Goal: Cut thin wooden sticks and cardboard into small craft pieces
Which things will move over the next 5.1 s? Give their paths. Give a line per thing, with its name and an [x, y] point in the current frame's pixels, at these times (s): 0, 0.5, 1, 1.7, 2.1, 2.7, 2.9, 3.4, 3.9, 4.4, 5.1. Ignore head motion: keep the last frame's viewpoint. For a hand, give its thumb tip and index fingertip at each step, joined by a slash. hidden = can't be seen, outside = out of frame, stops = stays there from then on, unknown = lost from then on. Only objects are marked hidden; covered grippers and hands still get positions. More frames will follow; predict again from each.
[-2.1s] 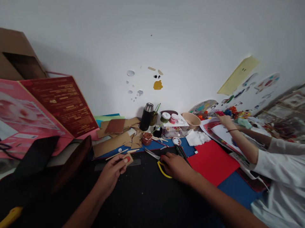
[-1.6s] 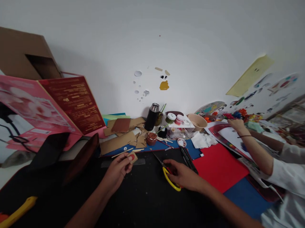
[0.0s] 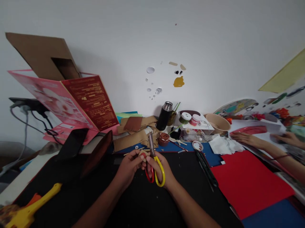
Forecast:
scissors with red and yellow handles: [153, 158] [157, 161] [161, 162] [161, 160] [160, 161] [160, 161] [160, 161] [159, 162] [159, 162] [159, 161] [166, 166]
small cardboard piece with red disc: [143, 155] [142, 153] [148, 136] [152, 142] [153, 143] [153, 144] [153, 144] [153, 144] [153, 144] [150, 143] [153, 145]
left hand: [147, 155]/[145, 157] [144, 152]/[140, 153] [154, 138]/[146, 139] [156, 141]/[149, 143] [157, 142]/[149, 144] [156, 142]/[149, 145] [156, 142]/[149, 145] [156, 142]/[149, 145] [157, 142]/[149, 145] [154, 140]/[146, 143] [157, 142]/[150, 147]
right hand: [146, 157]/[145, 158] [161, 160]/[145, 157] [156, 159]/[148, 159] [154, 159]/[149, 161] [153, 160]/[148, 161] [152, 160]/[149, 161] [151, 160]/[149, 162] [152, 162]/[149, 163] [153, 161]/[150, 164] [148, 160]/[147, 160] [160, 170]/[153, 166]

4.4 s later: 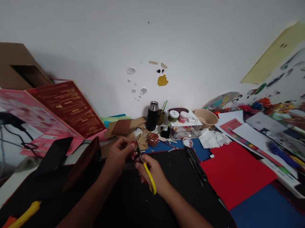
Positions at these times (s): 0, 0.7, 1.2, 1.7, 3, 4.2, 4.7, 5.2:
scissors with red and yellow handles: [143, 163] [147, 169] [160, 173] [163, 176] stops
small cardboard piece with red disc: [134, 146] [137, 147] [128, 147] [133, 173] [139, 179] [131, 174] [122, 165] [116, 176]
red pencil: [169, 145] [169, 145] [169, 145] [169, 145] [176, 145] [144, 187] [144, 173] [157, 183]
left hand: [137, 143]/[130, 146] [140, 145]/[134, 150] [132, 144]/[123, 147] [138, 174]/[130, 178] [141, 181]/[136, 183] [132, 175]/[128, 177] [120, 165]/[118, 165] [119, 177]/[116, 180]
right hand: [133, 164]/[134, 163] [142, 173]/[139, 170] [154, 178]/[159, 173] [168, 175]/[166, 166] [183, 154]/[183, 154] [149, 196]/[151, 194] [141, 186]/[138, 179] [145, 176]/[142, 181]

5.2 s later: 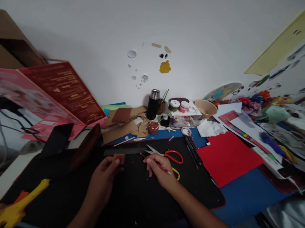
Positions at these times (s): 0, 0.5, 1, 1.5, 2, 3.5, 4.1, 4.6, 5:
small cardboard piece with red disc: [119, 159] [136, 166] [137, 165] [136, 165] [139, 161] [138, 160] stops
red pencil: [157, 165] [163, 150] [163, 155] [162, 157] [161, 155] stops
left hand: [122, 159]/[119, 163] [137, 168]/[134, 170] [135, 164]/[138, 161] [134, 167]/[136, 161] [139, 165]/[139, 158] [136, 161]/[138, 159] [134, 161]/[138, 159] [134, 162]/[138, 161] [136, 163]/[138, 162]
right hand: [147, 158]/[143, 163] [155, 144]/[155, 151] [155, 147]/[154, 154] [153, 150]/[153, 156] stops

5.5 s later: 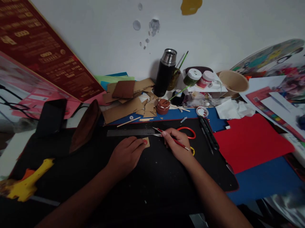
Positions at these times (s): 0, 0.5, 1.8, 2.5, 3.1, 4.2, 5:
red pencil: [175, 140] [174, 140] [162, 136] [162, 136] [160, 131] [156, 130] [146, 131]
left hand: [142, 148]/[148, 144] [140, 150]/[146, 145] [142, 149]/[147, 144] [142, 150]/[146, 144] [137, 152]/[146, 143] [137, 153]/[146, 143] [140, 155]/[145, 150]
right hand: [163, 132]/[162, 139] [162, 134]/[159, 133] [152, 136]/[150, 142] [152, 135]/[151, 142] [151, 131]/[150, 140] [146, 130]/[147, 137] [137, 133]/[141, 142]

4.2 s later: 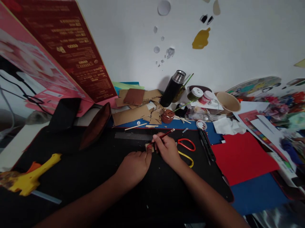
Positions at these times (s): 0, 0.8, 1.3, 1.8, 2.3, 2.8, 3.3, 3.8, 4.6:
red pencil: [162, 136] [153, 136] [155, 135] [159, 133] [165, 137] [168, 142] [167, 143] [167, 145] [165, 152]
left hand: [141, 157]/[150, 148] [144, 159]/[148, 156] [144, 159]/[148, 155] [142, 158]/[150, 149] [145, 156]/[150, 148] [144, 151]/[151, 150] [145, 150]/[152, 149] [145, 150]/[152, 150] [147, 150]/[151, 152]
right hand: [154, 136]/[153, 142] [145, 138]/[147, 146] [147, 136]/[148, 144] [151, 134]/[151, 142] [156, 138]/[155, 146] [158, 141]/[156, 148] [158, 142]/[156, 150] [157, 144]/[155, 152] [155, 151]/[153, 158]

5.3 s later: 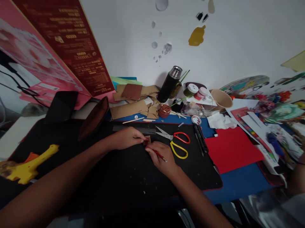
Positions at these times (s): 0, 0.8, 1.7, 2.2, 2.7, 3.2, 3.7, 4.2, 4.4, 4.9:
red pencil: [158, 154] [156, 156] [167, 143] [168, 141] [167, 136] [156, 128] [153, 128] stops
left hand: [144, 141]/[149, 144] [144, 140]/[150, 142] [144, 141]/[149, 141] [143, 142]/[149, 140] [143, 146]/[148, 142] [143, 151]/[147, 142] stops
right hand: [147, 149]/[144, 151] [145, 149]/[142, 150] [157, 140]/[153, 146] [158, 138]/[153, 144] [158, 133]/[154, 139] [148, 129]/[147, 137] [145, 129]/[145, 137] stops

